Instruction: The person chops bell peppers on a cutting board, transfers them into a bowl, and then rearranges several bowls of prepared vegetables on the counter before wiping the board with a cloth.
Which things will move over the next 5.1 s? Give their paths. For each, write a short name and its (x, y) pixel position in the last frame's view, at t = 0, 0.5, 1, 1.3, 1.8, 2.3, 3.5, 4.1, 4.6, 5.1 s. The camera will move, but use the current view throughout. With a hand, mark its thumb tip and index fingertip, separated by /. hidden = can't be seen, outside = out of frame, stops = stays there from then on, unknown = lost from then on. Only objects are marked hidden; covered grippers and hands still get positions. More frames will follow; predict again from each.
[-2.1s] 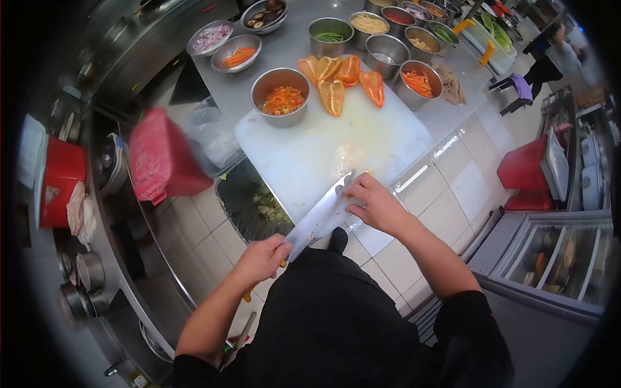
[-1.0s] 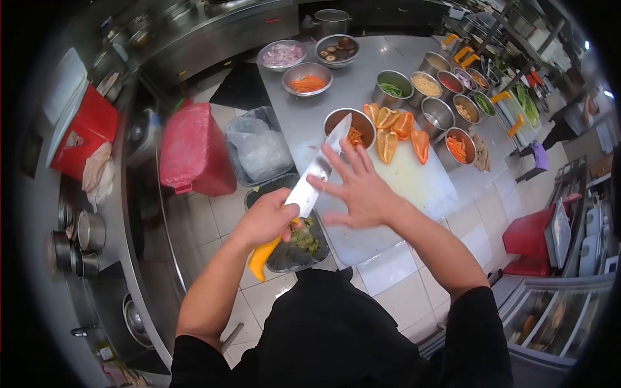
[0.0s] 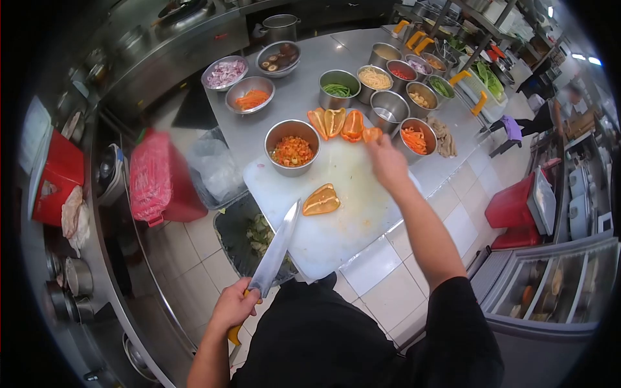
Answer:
chef's knife with yellow handle: (273, 257) (277, 238) (280, 229) (287, 233) (303, 227) (308, 231) (316, 232) (319, 232) stops
long orange bell pepper piece: (373, 136) (344, 176) (318, 191) (319, 217) (320, 218) (320, 224) (325, 232) (326, 233) stops
left hand: (257, 293)/(258, 288) (261, 272)/(259, 264) (264, 261)/(262, 252) (270, 274)/(267, 263) (281, 261)/(277, 256) (282, 260)/(280, 256) (290, 263)/(286, 258) (291, 264)/(287, 258) stops
right hand: (370, 159)/(370, 153) (353, 190)/(353, 179) (335, 199)/(325, 192) (338, 221)/(329, 217) (340, 221)/(331, 218) (340, 223)/(330, 219) (346, 232)/(336, 228) stops

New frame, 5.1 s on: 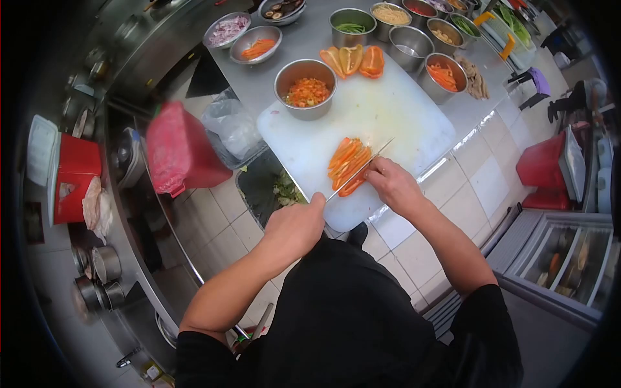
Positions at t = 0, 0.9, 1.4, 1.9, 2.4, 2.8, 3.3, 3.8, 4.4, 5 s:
chef's knife with yellow handle: (347, 181) (346, 186) (345, 186) (330, 171) (330, 191) (342, 199) (329, 184) (337, 173) (340, 176) (342, 180)
wide orange bell pepper piece: (373, 62) (373, 62) (373, 62) (373, 62) (373, 62) (369, 59) (388, 108) (384, 140) (375, 159) (358, 175)
pile of cut bell pepper strips: (348, 161) (348, 161) (348, 161) (348, 161) (336, 149) stops
left hand: (316, 213)/(312, 206) (319, 216)/(313, 210) (319, 212)/(311, 206) (306, 210)/(302, 196) (305, 227)/(301, 213) (319, 236)/(314, 225) (307, 216)/(305, 215) (315, 218)/(310, 207) (313, 218)/(311, 210) (318, 221)/(315, 216)
right hand: (374, 180)/(367, 174) (376, 181)/(371, 179) (374, 181)/(371, 177) (357, 188)/(356, 169) (342, 186)/(341, 160) (367, 84)/(370, 70) (404, 117)/(396, 109) (405, 153)/(396, 143) (395, 168)/(385, 160) (378, 179)/(372, 176)

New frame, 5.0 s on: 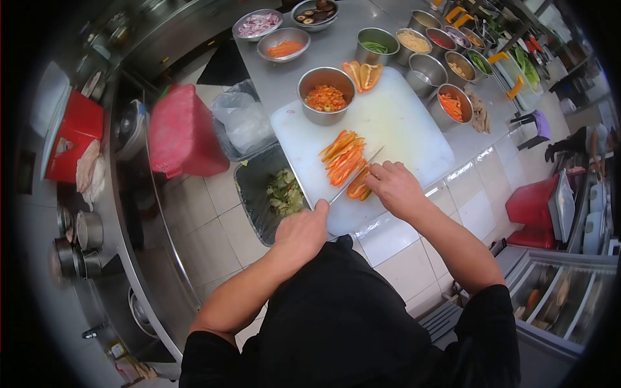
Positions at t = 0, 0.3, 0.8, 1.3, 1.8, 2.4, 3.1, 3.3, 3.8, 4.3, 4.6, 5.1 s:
left hand: (317, 220)/(315, 215) (317, 224)/(314, 219) (320, 227)/(319, 220) (323, 219)/(321, 213) (327, 220)/(326, 212) (323, 215)/(321, 208) (328, 218)/(325, 212) (325, 223)/(322, 216) (331, 217)/(326, 209) (327, 214)/(322, 207) (325, 218)/(318, 204) (323, 224)/(317, 209)
right hand: (379, 190)/(374, 186) (379, 189)/(375, 186) (378, 189)/(375, 186) (375, 190)/(374, 187) (375, 192)/(373, 188) (376, 189)/(373, 187) (376, 192)/(371, 187) (379, 191)/(374, 187) (378, 193)/(376, 191) (375, 192)/(372, 189) (379, 196)/(380, 184) (345, 206)/(347, 173)

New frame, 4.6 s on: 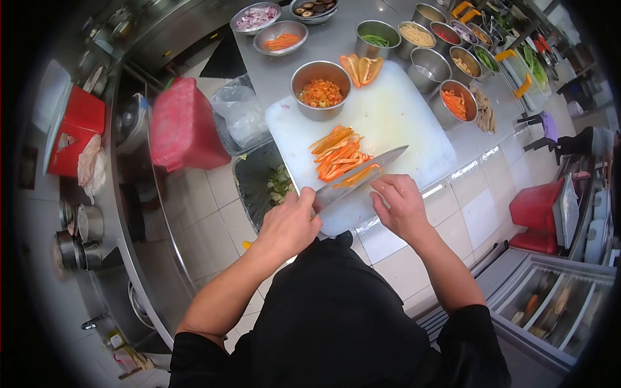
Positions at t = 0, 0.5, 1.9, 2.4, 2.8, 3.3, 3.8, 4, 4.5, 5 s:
chef's knife with yellow handle: (347, 181) (332, 195) (309, 171) (318, 166) (324, 164) (328, 163) (335, 163) (335, 165) (339, 165) (341, 168)
pile of cut bell pepper strips: (340, 154) (337, 154) (353, 157) stops
left hand: (315, 218)/(309, 204) (314, 224)/(308, 208) (288, 205)/(282, 193) (291, 204)/(289, 198) (294, 206)/(289, 198) (296, 203)/(294, 196) (304, 199)/(301, 194) (303, 204)/(300, 198) (307, 200)/(305, 194) (313, 203)/(311, 197)
right hand: (372, 197)/(374, 185) (336, 207)/(340, 171) (338, 173)/(370, 143) (351, 166)/(359, 146) (353, 162)/(356, 152) (354, 163)/(355, 156) (353, 163)/(356, 156) (353, 163)/(355, 156) (359, 159)/(360, 152) (360, 160)/(360, 153)

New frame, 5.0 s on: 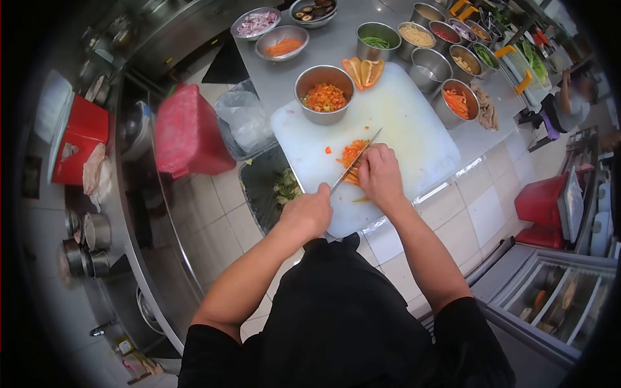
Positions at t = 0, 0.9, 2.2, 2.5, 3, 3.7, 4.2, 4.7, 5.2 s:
left hand: (321, 206)/(318, 200) (328, 212)/(321, 206) (317, 207)/(316, 200) (320, 209)/(317, 203) (321, 196)/(317, 191) (324, 198)/(323, 191) (318, 220)/(315, 212) (326, 205)/(324, 201) (331, 201)/(327, 194)
right hand: (365, 162)/(366, 156) (368, 163)/(369, 159) (364, 167)/(364, 160) (364, 166)/(364, 160) (370, 164)/(372, 157) (368, 173)/(371, 159) (368, 180)/(373, 165) (369, 176)/(372, 164) (373, 175)/(375, 168)

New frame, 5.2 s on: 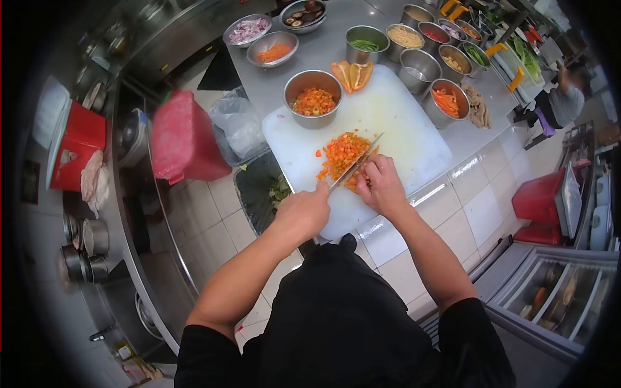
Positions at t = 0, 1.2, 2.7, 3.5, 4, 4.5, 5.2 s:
left hand: (321, 204)/(317, 197) (322, 206)/(315, 201) (327, 213)/(322, 208) (321, 205)/(315, 202) (321, 207)/(317, 203) (324, 213)/(317, 208) (326, 216)/(320, 211)
right hand: (363, 177)/(364, 170) (373, 160)/(380, 147) (367, 181)/(368, 169) (358, 187)/(360, 169) (361, 179)/(361, 170) (361, 179)/(361, 172) (367, 189)/(370, 178)

